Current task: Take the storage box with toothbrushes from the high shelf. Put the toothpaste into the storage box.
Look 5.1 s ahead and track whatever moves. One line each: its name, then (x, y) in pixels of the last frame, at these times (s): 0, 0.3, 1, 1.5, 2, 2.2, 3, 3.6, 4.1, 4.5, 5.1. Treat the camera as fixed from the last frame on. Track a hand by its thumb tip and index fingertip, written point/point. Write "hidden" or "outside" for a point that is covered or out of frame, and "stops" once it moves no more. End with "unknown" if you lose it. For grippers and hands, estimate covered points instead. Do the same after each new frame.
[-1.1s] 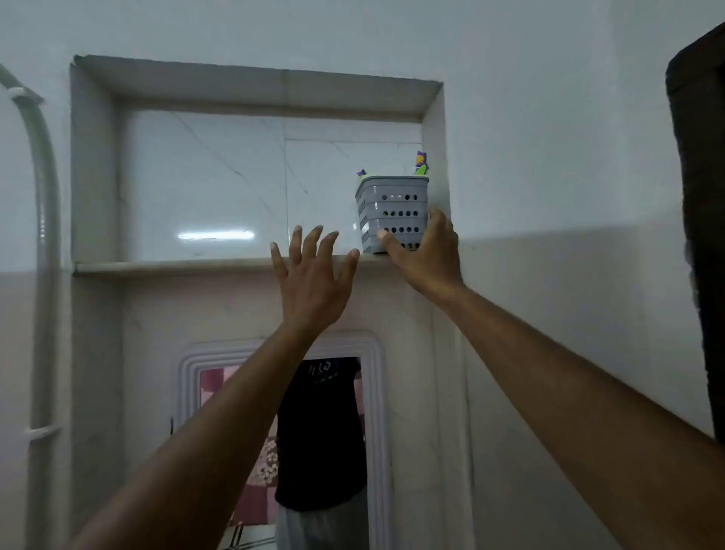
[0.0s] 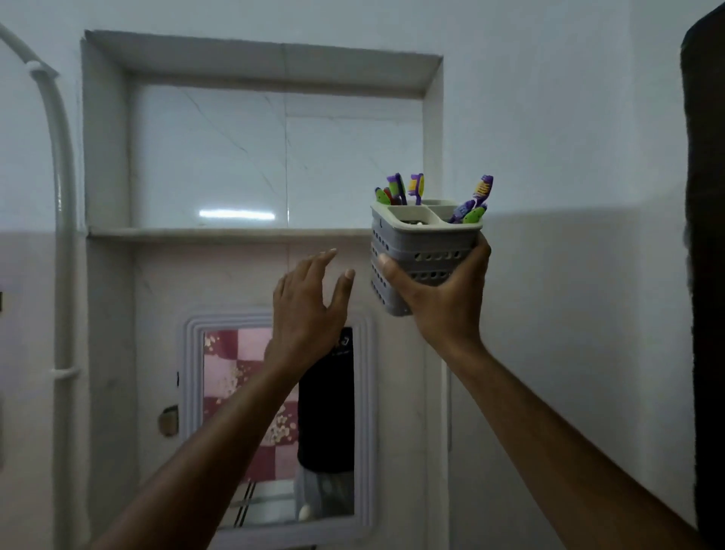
gray perforated toothbrush storage box: (424, 254) (433, 389) outside outside outside outside outside outside outside stops
left hand: (348, 273)/(333, 251) (357, 406)/(341, 376) outside outside outside outside outside outside outside outside outside
right hand: (383, 260)/(461, 226) (392, 414)/(472, 366) outside outside outside outside outside outside outside outside outside

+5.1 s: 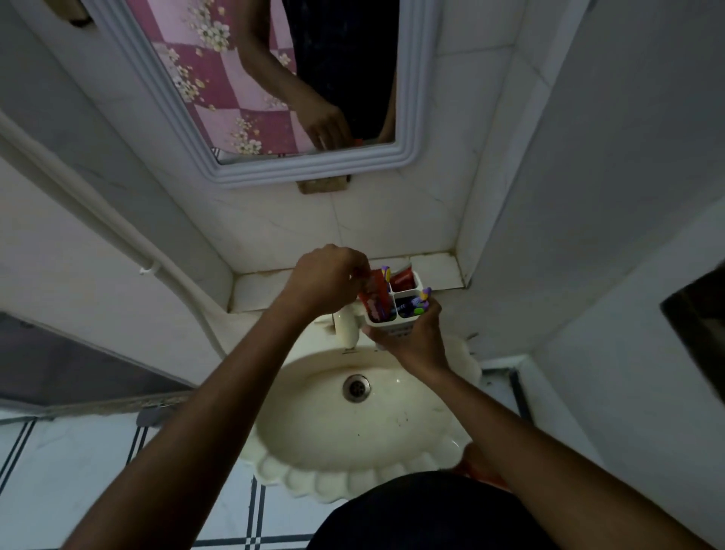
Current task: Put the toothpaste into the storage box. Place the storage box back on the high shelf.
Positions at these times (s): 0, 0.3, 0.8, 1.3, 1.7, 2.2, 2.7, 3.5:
gray perforated toothbrush storage box: (395, 304) (390, 303) (395, 302) (405, 303) (426, 280) (531, 120) hidden hidden
red and purple toothpaste tube with white cap: (402, 280) (395, 279) (399, 278) (409, 275) (434, 234) outside hidden hidden
orange-red toothpaste tube with red cap: (377, 297) (375, 304) (379, 303) (392, 295) (410, 249) outside hidden hidden
left hand: (365, 275)/(365, 272) (358, 286)/(361, 282) (361, 285)/(365, 284) (342, 270)/(336, 266) (351, 261)/(335, 242) (355, 92)/(314, 55) unknown
right hand: (364, 330)/(416, 296) (358, 329)/(413, 293) (359, 327)/(418, 291) (375, 322)/(428, 292) (390, 289)/(456, 253) (474, 82)/(616, 17) unknown

